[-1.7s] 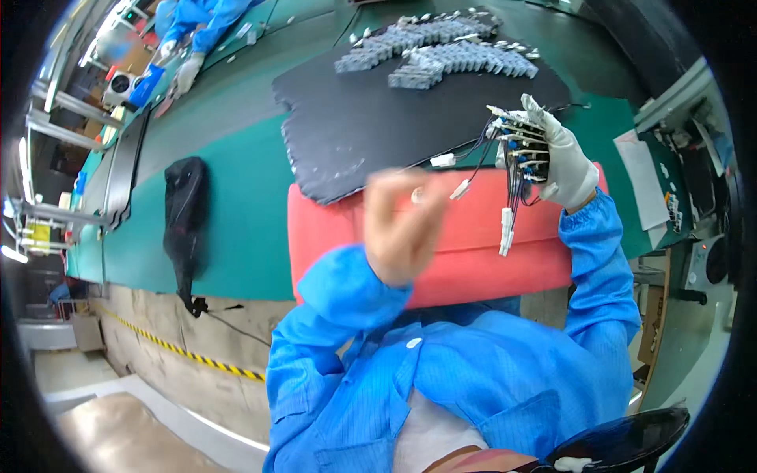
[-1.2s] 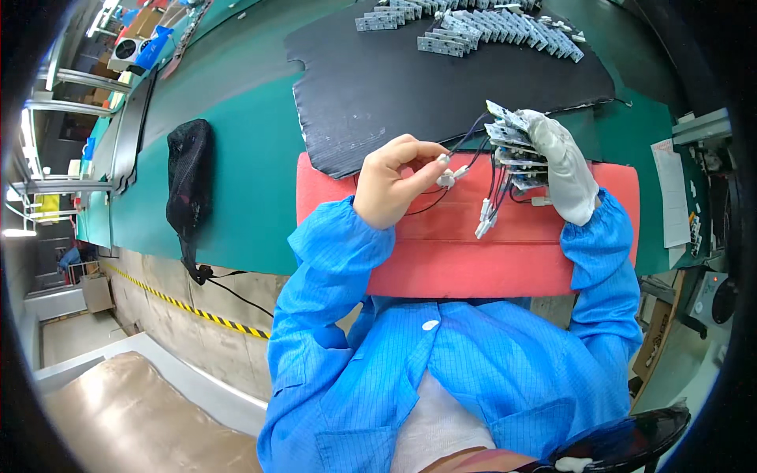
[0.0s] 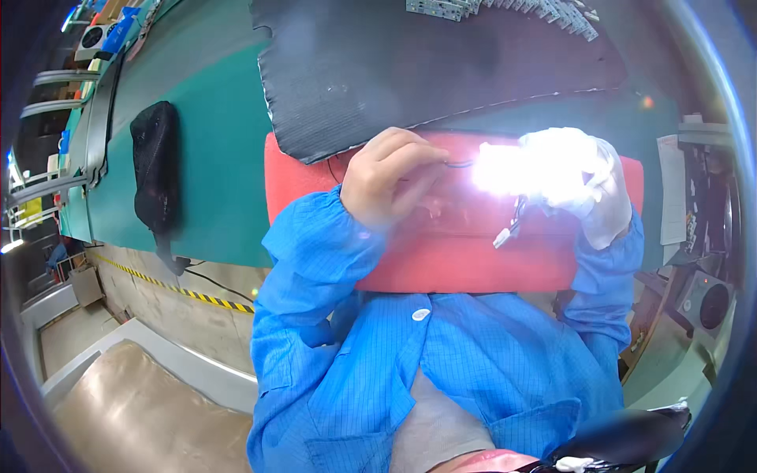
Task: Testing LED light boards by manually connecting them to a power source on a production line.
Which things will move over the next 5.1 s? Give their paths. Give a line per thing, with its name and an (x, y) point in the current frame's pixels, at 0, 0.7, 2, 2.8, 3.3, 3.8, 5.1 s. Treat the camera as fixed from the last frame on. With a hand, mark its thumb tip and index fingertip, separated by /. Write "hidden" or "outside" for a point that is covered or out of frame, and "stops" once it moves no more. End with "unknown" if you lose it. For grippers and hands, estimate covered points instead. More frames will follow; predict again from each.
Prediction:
first bunch of wired LED boards: (544, 183) (550, 174) (533, 157) (534, 172) (561, 200) (551, 179) (551, 146)
LED board with wire lead: (509, 169) (503, 127) hidden hidden hidden hidden hidden
LED board with wire lead: hidden hidden hidden (531, 154) (525, 187) (508, 138) hidden
left hand: (432, 171)/(442, 157) (435, 171)/(444, 155) (226, 1)/outside (437, 156)/(437, 143) (435, 172)/(436, 158) (437, 166)/(440, 154) (264, 27)/(270, 18)
right hand: (549, 188)/(542, 152) (544, 105)/(533, 135) (550, 110)/(507, 119) (526, 182)/(524, 149) (552, 200)/(551, 162) (546, 120)/(534, 146) (576, 126)/(533, 89)

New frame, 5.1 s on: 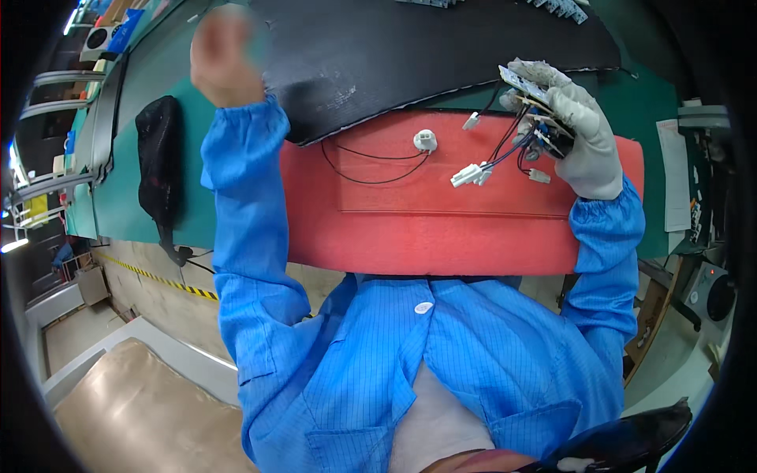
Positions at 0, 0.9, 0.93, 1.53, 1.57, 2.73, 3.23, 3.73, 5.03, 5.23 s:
first bunch of wired LED boards: (538, 118) (537, 169) (537, 168) (533, 157) (536, 160) (534, 146) (529, 126) (515, 168) hidden hidden
LED board with wire lead: (524, 85) (501, 117) (502, 119) (492, 102) (493, 108) (482, 112) (178, 42) stops
LED board with wire lead: hidden hidden hidden hidden hidden hidden hidden (474, 95) (463, 152) (482, 150)
left hand: (261, 19)/(266, 11) (422, 118)/(429, 108) (421, 120)/(428, 110) (431, 143)/(433, 129) (432, 142)/(433, 128) (459, 128)/(456, 114) (445, 126)/(441, 100) (423, 125)/(421, 116) (397, 140)/(399, 135) (424, 149)/(421, 137)
right hand: (560, 95)/(518, 65) (530, 135)/(505, 87) (529, 137)/(506, 90) (530, 116)/(510, 114) (529, 106)/(511, 110) (540, 115)/(513, 120) (555, 66)/(506, 69) (493, 140)/(479, 113) (518, 163)/(501, 121) (521, 165)/(505, 119)

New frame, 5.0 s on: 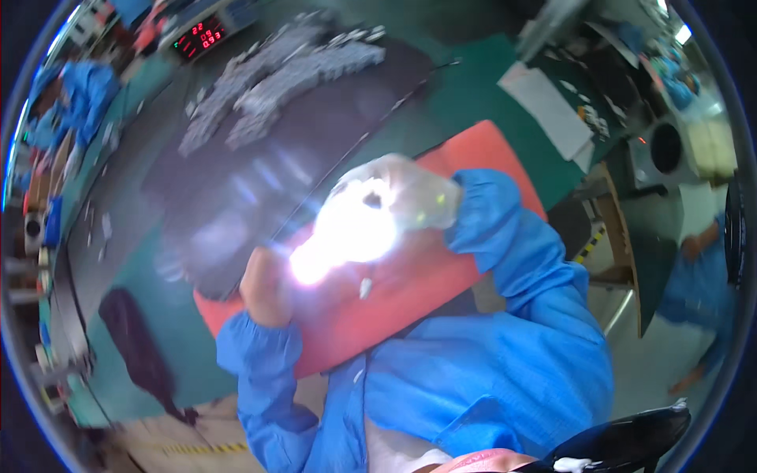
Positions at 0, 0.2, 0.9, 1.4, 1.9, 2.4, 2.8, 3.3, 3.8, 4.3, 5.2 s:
first bunch of wired LED boards: hidden hidden (385, 207) (384, 208) (375, 198) (368, 198) hidden hidden hidden hidden hidden
LED board with wire lead: (331, 246) (338, 239) (327, 200) (324, 198) (191, 194) hidden hidden hidden hidden hidden hidden
LED board with wire lead: hidden hidden hidden hidden hidden hidden (315, 195) (340, 238) (325, 210) (322, 200) (123, 254)
left hand: (287, 261)/(286, 257) (305, 260)/(296, 254) (302, 254)/(293, 248) (300, 254)/(292, 248) (174, 217)/(179, 210) (328, 234)/(330, 224) (300, 247)/(299, 235) (302, 260)/(290, 253) (305, 251)/(294, 246) (301, 251)/(292, 246) (298, 220)/(287, 207)
right hand: (364, 233)/(336, 210) (368, 233)/(338, 207) (342, 181)/(370, 189) (335, 178)/(364, 191) (349, 133)/(334, 171) (348, 142)/(330, 168) (333, 201)/(323, 199) (373, 207)/(365, 196) (346, 175)/(382, 203) (346, 168)/(374, 192) (359, 171)/(318, 156)

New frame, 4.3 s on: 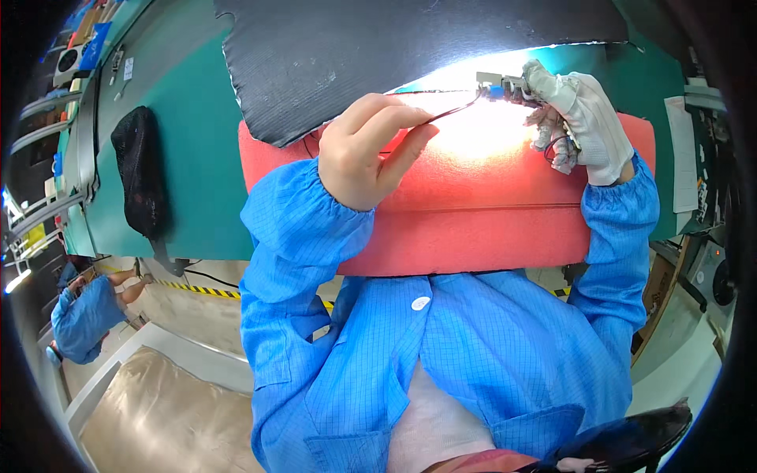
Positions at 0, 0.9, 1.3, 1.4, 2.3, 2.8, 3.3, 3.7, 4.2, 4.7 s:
LED board with wire lead: (506, 88) (137, 80) stops
LED board with wire lead: hidden (530, 93) (506, 67) (505, 67) (511, 97) (496, 90) (493, 125) (150, 41) stops
left hand: (427, 129)/(422, 118) (452, 91)/(438, 67) (448, 106)/(450, 91) (433, 102)/(440, 86) (420, 135)/(422, 120) (408, 126)/(411, 113) (466, 131)/(463, 115) (202, 41)/(202, 28) (294, 25)/(283, 5) (319, 23)/(304, 0)
right hand: (535, 69)/(533, 111) (584, 92)/(511, 35) (524, 86)/(498, 57) (522, 88)/(495, 65) (531, 88)/(522, 80) (530, 79)/(519, 82) (555, 64)/(519, 76) (562, 23)/(569, 2) outside outside

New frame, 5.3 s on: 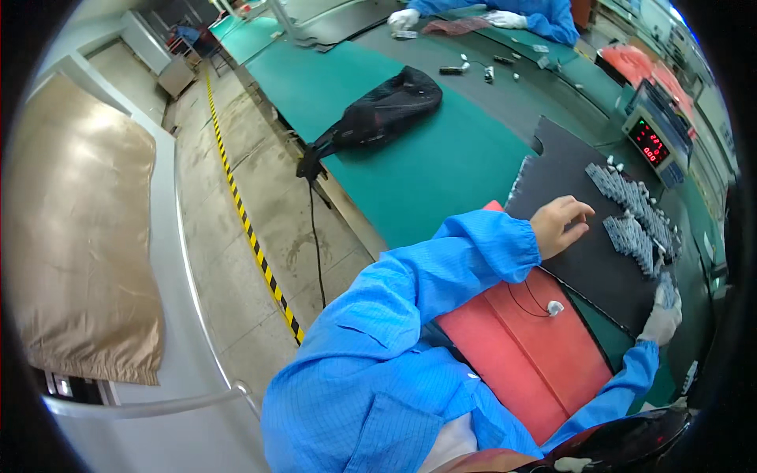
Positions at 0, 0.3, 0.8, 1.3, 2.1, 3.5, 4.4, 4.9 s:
second bunch of wired LED boards: (666, 287) (669, 300) (661, 317) (644, 346) (601, 345) (591, 359) (602, 349) (603, 340)
LED board with wire lead: hidden hidden hidden hidden (608, 307) (591, 320) (609, 288) hidden
left hand: (584, 229)/(591, 213) (591, 263)/(605, 233) (579, 284)/(597, 263) (584, 286)/(605, 263) (565, 302)/(575, 301) (560, 312)/(567, 305) (580, 263)/(580, 263) (574, 321)/(578, 310)
right hand: (665, 288)/(678, 291) (665, 315)/(680, 297) (641, 339)/(678, 308) (666, 359)/(654, 323) (631, 320)/(603, 321) (610, 327)/(600, 318) (625, 328)/(603, 317) (620, 331)/(608, 307)

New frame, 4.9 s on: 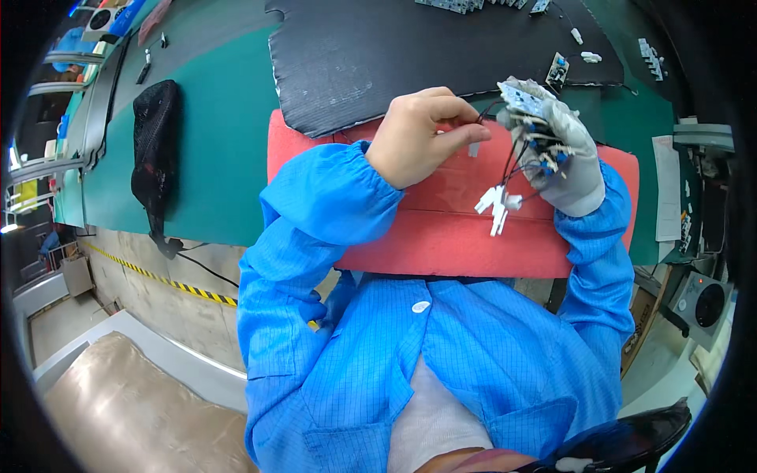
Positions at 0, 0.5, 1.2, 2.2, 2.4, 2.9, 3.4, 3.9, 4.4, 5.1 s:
second bunch of wired LED boards: (538, 132) (528, 189) (546, 177) (543, 157) (544, 133) (529, 131) (526, 150) (548, 156) (551, 185) (548, 155)
LED board with wire lead: (523, 101) (497, 117) (508, 121) (497, 100) (467, 67) hidden hidden hidden hidden hidden
LED board with wire lead: hidden hidden hidden hidden hidden hidden (510, 131) (510, 100) (520, 140) (506, 115)
left hand: (479, 134)/(473, 117) (438, 111)/(442, 101) (441, 139)/(452, 126) (446, 134)/(450, 122) (404, 73)/(411, 70) (492, 157)/(495, 140) (478, 167)/(484, 153) (448, 119)/(451, 109) (440, 127)/(449, 122) (443, 141)/(450, 128)
right hand: (552, 101)/(509, 82) (521, 142)/(497, 148) (539, 126)/(520, 121) (540, 98)/(515, 116) (565, 87)/(518, 88) (547, 104)/(513, 78) (539, 108)/(506, 106) (540, 100)/(509, 101) (534, 158)/(528, 106) (543, 103)/(520, 101)

